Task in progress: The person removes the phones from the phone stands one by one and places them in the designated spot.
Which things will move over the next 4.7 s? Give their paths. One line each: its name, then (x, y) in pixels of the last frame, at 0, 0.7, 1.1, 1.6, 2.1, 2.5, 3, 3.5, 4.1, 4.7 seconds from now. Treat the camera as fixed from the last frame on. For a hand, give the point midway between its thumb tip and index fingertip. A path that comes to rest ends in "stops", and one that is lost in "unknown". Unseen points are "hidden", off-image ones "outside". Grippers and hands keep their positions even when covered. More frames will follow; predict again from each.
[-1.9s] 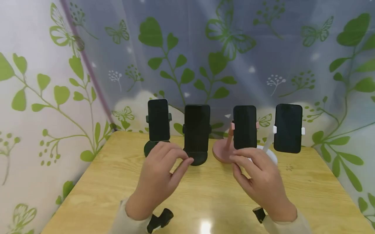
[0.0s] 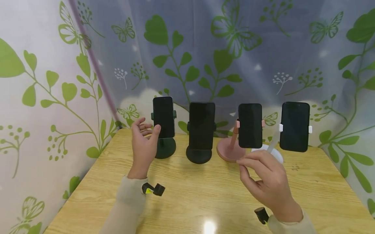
silver-edged smartphone: (164, 118) (166, 125) (166, 123) (162, 116) (185, 133) (224, 165) (238, 172) (231, 170) (232, 177) (232, 177)
dark green phone stand: (163, 144) (163, 153) (165, 156) (162, 153) (179, 175) (204, 198) (215, 203) (209, 201) (210, 199) (209, 195)
left hand: (154, 121) (168, 132) (168, 130) (165, 127) (185, 144) (215, 172) (224, 183) (221, 180) (213, 177) (216, 162)
right hand: (237, 162) (232, 164) (235, 164) (234, 164) (236, 165) (248, 154) (251, 153) (244, 160) (242, 161) (242, 175)

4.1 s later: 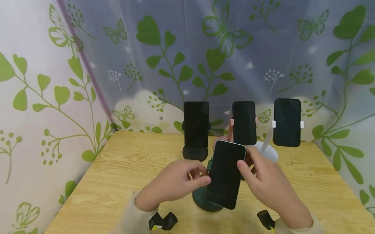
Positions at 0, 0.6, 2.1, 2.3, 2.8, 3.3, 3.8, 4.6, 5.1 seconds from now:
left hand: (208, 175) (211, 160) (211, 162) (211, 162) (209, 165) (211, 165) (209, 166) (212, 172) (214, 173)
right hand: (236, 158) (237, 172) (235, 151) (236, 151) (235, 152) (233, 149) (228, 139) (207, 144) (210, 154)

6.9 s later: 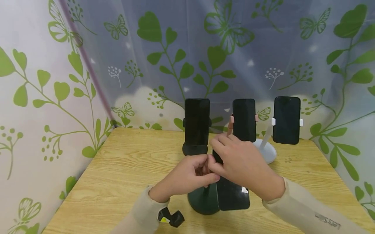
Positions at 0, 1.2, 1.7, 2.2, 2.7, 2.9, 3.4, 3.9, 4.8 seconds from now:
silver-edged smartphone: (231, 179) (233, 178) (235, 180) (236, 183) (238, 184) (238, 185) (236, 186) (234, 185) (233, 189)
right hand: (215, 153) (218, 152) (219, 152) (221, 153) (224, 156) (225, 158) (221, 156) (218, 156) (217, 162)

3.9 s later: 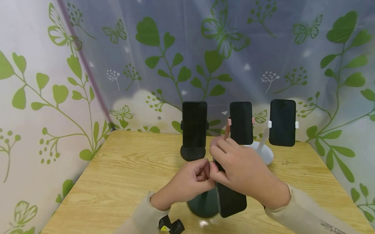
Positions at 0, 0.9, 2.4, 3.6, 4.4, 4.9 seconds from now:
silver-edged smartphone: (231, 187) (229, 190) (268, 205) (265, 195) (259, 193) (261, 194)
right hand: (215, 157) (214, 164) (255, 179) (249, 171) (241, 172) (242, 173)

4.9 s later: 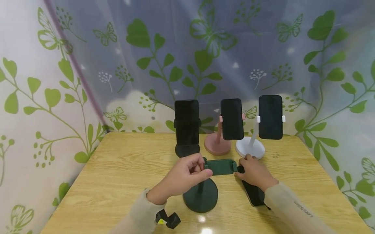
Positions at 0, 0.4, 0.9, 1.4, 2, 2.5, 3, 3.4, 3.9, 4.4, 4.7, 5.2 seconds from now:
dark green phone stand: (201, 189) (201, 188) (201, 188) (201, 189) (192, 187) (165, 175) (160, 164) (158, 155) (147, 149) (149, 146) (150, 146) (150, 143)
left hand: (206, 169) (205, 170) (206, 169) (209, 168) (189, 164) (163, 154) (155, 139) (151, 131) (142, 123) (144, 126) (144, 127) (132, 124)
right hand: (235, 168) (235, 168) (238, 152) (237, 152) (238, 151) (236, 152) (237, 154) (238, 155) (236, 157) (233, 160) stops

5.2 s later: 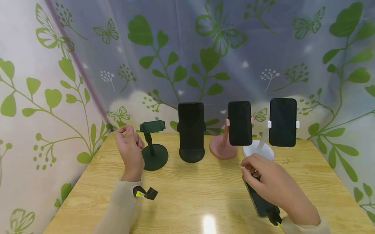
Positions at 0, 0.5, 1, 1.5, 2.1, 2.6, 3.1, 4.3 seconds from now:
large black smartphone: (192, 125) (192, 125) (192, 125) (192, 125) (192, 125) (192, 125) (193, 126) (196, 147)
black phone stand: (192, 155) (192, 155) (192, 155) (192, 155) (192, 155) (192, 154) (192, 155) (194, 180)
left hand: (134, 127) (190, 164) (196, 166) (184, 144) (179, 129) (182, 125) (185, 127) (187, 144)
right hand: (238, 167) (242, 158) (242, 156) (244, 154) (238, 152) (231, 154) (235, 160) (241, 159)

